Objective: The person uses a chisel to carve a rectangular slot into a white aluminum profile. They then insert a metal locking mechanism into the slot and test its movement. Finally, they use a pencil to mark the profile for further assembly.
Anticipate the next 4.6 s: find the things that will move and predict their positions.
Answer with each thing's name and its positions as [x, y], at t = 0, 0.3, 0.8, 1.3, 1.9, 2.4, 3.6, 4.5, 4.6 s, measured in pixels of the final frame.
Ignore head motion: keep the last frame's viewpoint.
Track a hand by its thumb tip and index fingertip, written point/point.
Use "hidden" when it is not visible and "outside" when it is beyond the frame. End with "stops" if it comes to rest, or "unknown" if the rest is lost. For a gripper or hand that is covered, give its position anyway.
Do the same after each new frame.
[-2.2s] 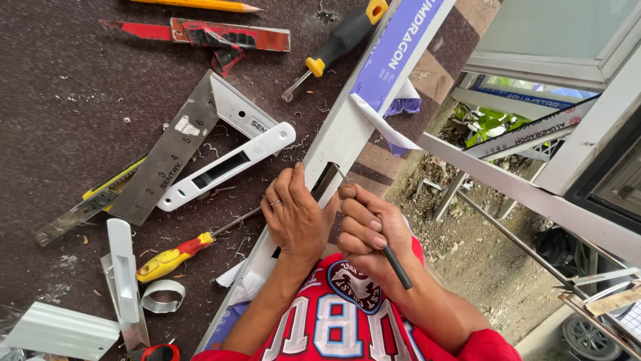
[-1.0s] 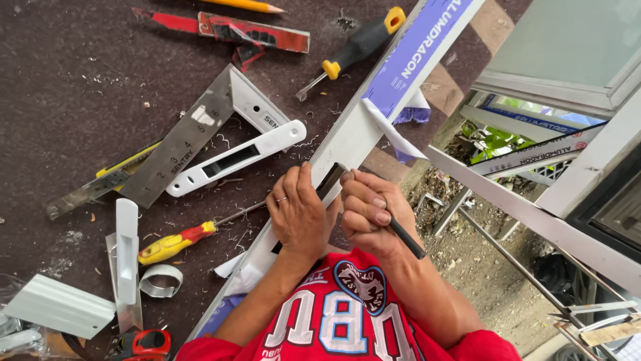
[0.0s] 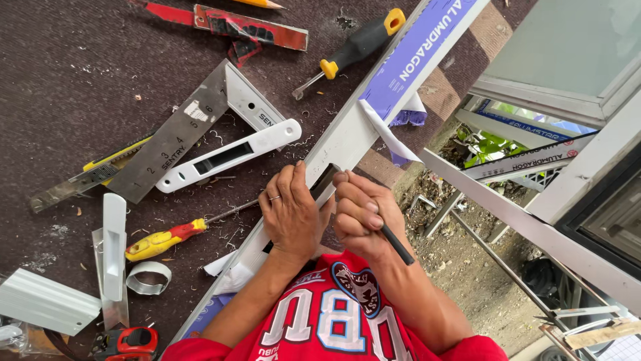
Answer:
metal hand file with dark handle: [374, 214] [374, 217] [380, 213] [393, 217] [394, 236] [380, 222] [386, 213] [400, 209] [388, 198]
left hand: [329, 197]/[299, 164] [330, 193]/[299, 161] [331, 194]/[300, 163] [333, 194]/[300, 162] [331, 188]/[300, 160] [333, 191]/[299, 158] [332, 193]/[301, 160] [336, 183]/[301, 154] [335, 188]/[301, 156]
right hand: [351, 173]/[348, 179] [352, 176]/[347, 183] [357, 174]/[353, 180] [367, 178]/[368, 183] [380, 196]/[380, 207] [366, 178]/[372, 190] [363, 168]/[367, 179] [372, 162]/[380, 172] [359, 153]/[366, 159]

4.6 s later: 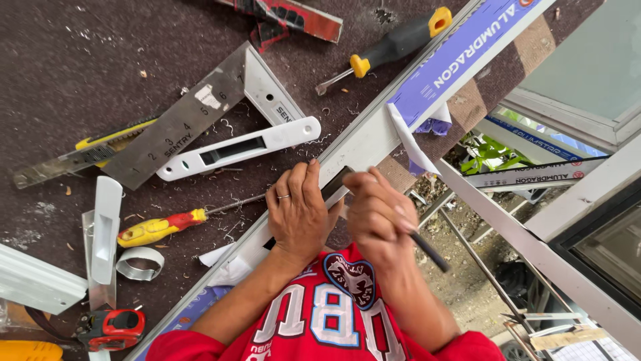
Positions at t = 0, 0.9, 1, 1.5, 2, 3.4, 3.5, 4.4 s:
metal hand file with dark handle: [398, 221] [391, 266] [372, 257] [378, 253] [388, 244] [386, 249] [379, 246] [385, 237]
left hand: [337, 196]/[311, 161] [350, 203]/[316, 170] [352, 211]/[313, 173] [348, 197]/[308, 177] [346, 202]/[313, 177] [347, 199]/[313, 175] [342, 198]/[313, 174] [341, 200]/[307, 178]
right hand: [373, 169]/[382, 179] [396, 224]/[368, 234] [366, 216]/[348, 231] [358, 206]/[361, 221] [364, 194]/[371, 208] [364, 199]/[371, 212] [362, 198]/[369, 210] [366, 201]/[377, 212]

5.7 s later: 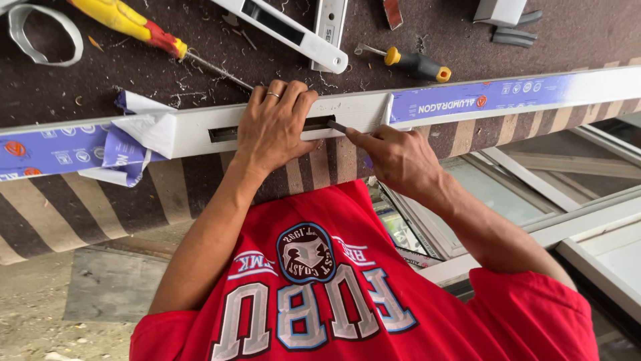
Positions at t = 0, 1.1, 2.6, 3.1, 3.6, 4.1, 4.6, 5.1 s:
metal hand file with dark handle: [386, 149] [403, 120] [409, 112] [402, 108] [404, 106] [404, 104] [399, 108] [397, 108]
left hand: [317, 145]/[311, 93] [328, 133]/[320, 91] [329, 129]/[321, 81] stops
right hand: [374, 152]/[348, 130] [372, 117]/[352, 113] [378, 112]/[359, 109] [366, 110]/[355, 108] [366, 109]/[357, 104] [364, 111]/[358, 106] [365, 114]/[357, 108] [360, 111]/[355, 105]

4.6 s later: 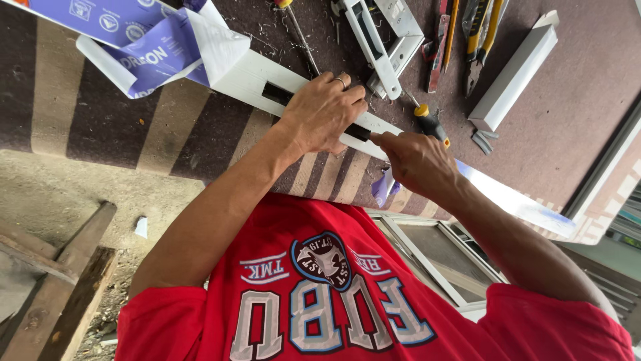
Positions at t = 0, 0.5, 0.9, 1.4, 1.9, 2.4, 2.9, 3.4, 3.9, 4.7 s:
metal hand file with dark handle: [415, 155] [411, 155] [430, 156] [413, 167] [413, 165] [410, 165] [408, 166] [446, 148] [419, 128] [441, 138]
left hand: [337, 146]/[352, 102] [337, 142]/[352, 102] [336, 147]/[353, 100] [337, 141]/[351, 101] [337, 138]/[344, 102] [339, 141]/[347, 100] [337, 137]/[346, 100] [334, 147]/[348, 102] [339, 139]/[349, 107] [327, 162]/[340, 120]
right hand: [384, 148]/[374, 140] [381, 144]/[372, 137] [405, 149]/[393, 141] [393, 157]/[376, 143] [394, 158]/[375, 141] [386, 153]/[374, 144] [388, 153]/[372, 141] [426, 150]/[404, 136] [384, 138]/[387, 147] [436, 122]/[424, 116]

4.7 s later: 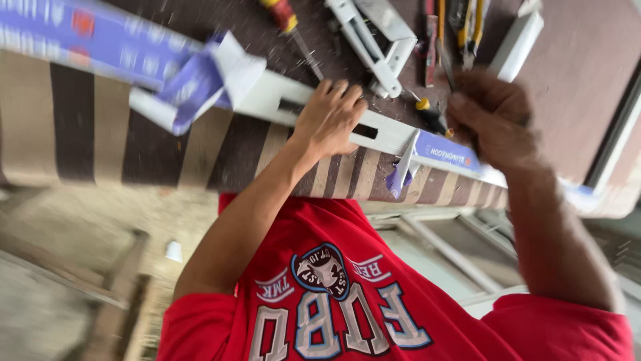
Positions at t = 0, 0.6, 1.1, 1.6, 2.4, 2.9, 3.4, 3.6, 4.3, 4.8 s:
metal hand file with dark handle: [463, 112] [351, 166] [354, 169] [357, 165] [364, 167] [362, 165] [296, 177] [257, 155] [208, 91] [200, 80]
left hand: [349, 148]/[356, 105] [349, 129]/[360, 107] [348, 121]/[362, 112] [360, 143]/[363, 108] [349, 143]/[363, 108] [341, 138]/[364, 101] [225, 107]/[233, 24] [193, 94]/[203, 28] [183, 53]/[207, 1] [183, 52]/outside
right hand: [456, 97]/[443, 92] [364, 148]/[363, 144] [368, 146]/[365, 141] [369, 143]/[364, 135] [374, 142]/[370, 136] [371, 147]/[361, 135] [293, 164]/[297, 142] [256, 129]/[253, 111] [219, 66]/[227, 61] [219, 54]/[229, 50]

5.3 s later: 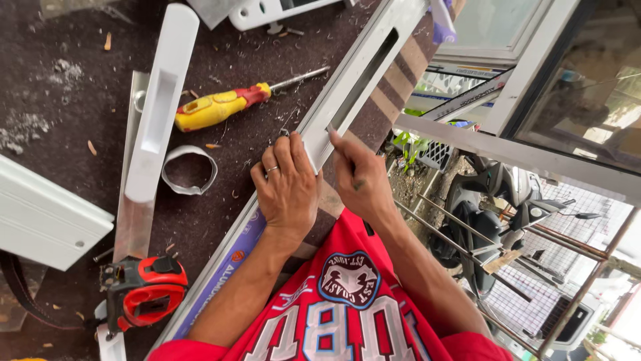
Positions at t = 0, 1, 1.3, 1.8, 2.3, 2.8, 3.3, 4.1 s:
right hand: [339, 155]/[332, 140] [342, 169]/[334, 148] [334, 163]/[332, 142] [336, 152]/[334, 128] [338, 151]/[334, 131] [337, 154]/[334, 134] [340, 163]/[335, 142] [340, 166]/[335, 148]

